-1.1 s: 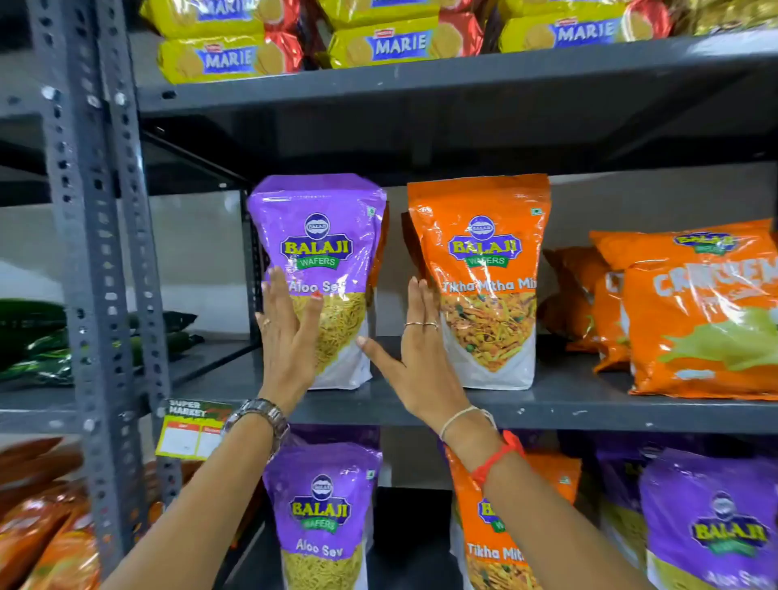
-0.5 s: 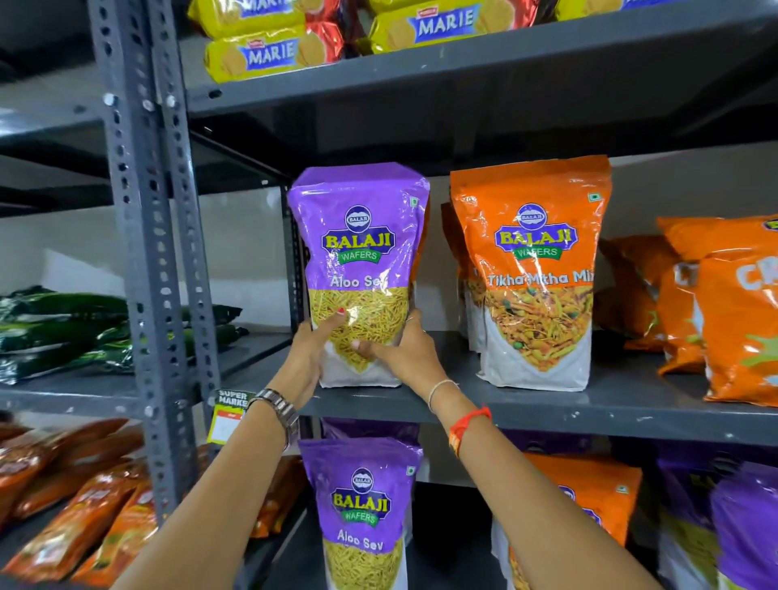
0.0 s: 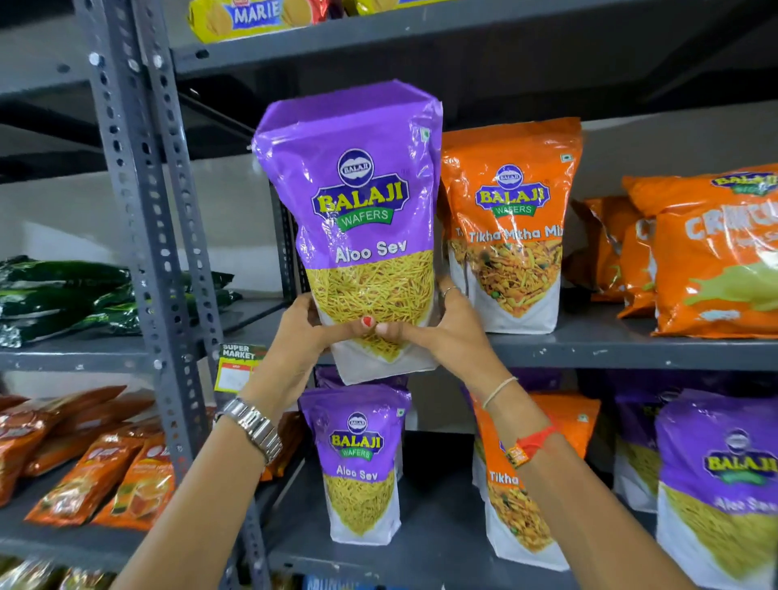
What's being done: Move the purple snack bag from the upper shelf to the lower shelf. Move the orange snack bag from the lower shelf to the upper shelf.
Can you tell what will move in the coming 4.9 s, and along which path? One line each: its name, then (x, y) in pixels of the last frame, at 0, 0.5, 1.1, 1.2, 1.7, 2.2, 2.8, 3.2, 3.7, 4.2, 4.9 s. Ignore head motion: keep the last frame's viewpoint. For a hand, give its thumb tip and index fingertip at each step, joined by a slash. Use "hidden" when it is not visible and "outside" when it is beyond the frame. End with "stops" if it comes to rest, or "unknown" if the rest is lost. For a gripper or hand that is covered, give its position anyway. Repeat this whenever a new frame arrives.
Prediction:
purple Aloo Sev snack bag: (362, 237) (404, 410) (424, 476) (425, 473) (430, 461) stops
orange Tikha Mitha Mix snack bag: (525, 480) (525, 480) (525, 480) (525, 480) (525, 480) (531, 465) (547, 489) (515, 423) (400, 244) (346, 232) (358, 300)
left hand: (372, 330)/(348, 297) (423, 512)/(383, 474) (457, 562)/(399, 527) (459, 552)/(401, 523) (451, 532)/(395, 510) (530, 513)/(482, 479) (530, 539)/(508, 514) (498, 482)/(483, 461) (385, 291)/(366, 309) (338, 266)/(327, 272) (328, 306)/(294, 295)
right hand: (372, 331)/(408, 284) (433, 516)/(448, 451) (448, 570)/(464, 504) (453, 561)/(468, 503) (485, 524)/(487, 507) (519, 518)/(566, 499) (549, 563)/(582, 541) (522, 512)/(560, 481) (416, 318)/(446, 293) (354, 276)/(377, 278) (410, 334)/(420, 315)

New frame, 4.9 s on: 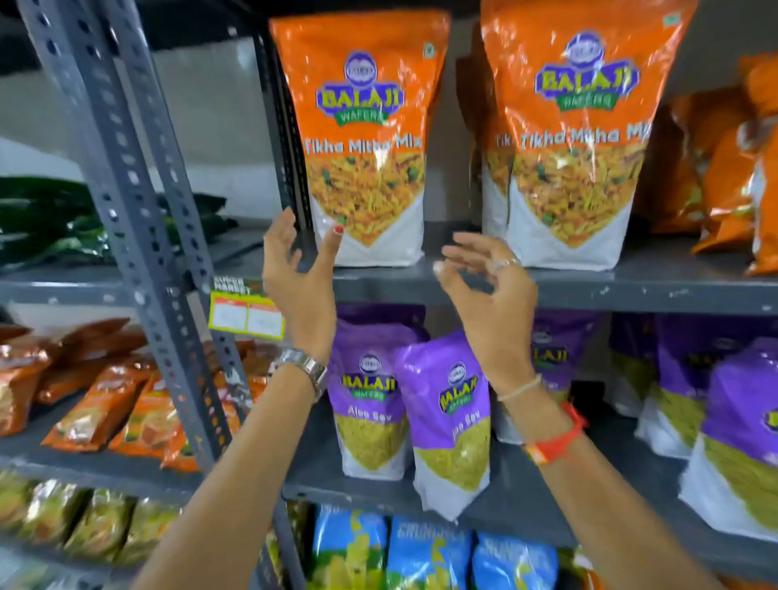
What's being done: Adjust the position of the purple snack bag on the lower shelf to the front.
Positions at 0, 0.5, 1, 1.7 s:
purple Aloo Sev snack bag: (450, 420) (448, 414) (459, 415) (537, 409)
left hand: (335, 229)/(293, 216) (419, 456)/(410, 444) (429, 458)/(426, 441) (492, 435)/(497, 432)
right hand: (439, 266)/(453, 241) (468, 460)/(491, 413) (465, 473)/(485, 431) (526, 459)/(562, 448)

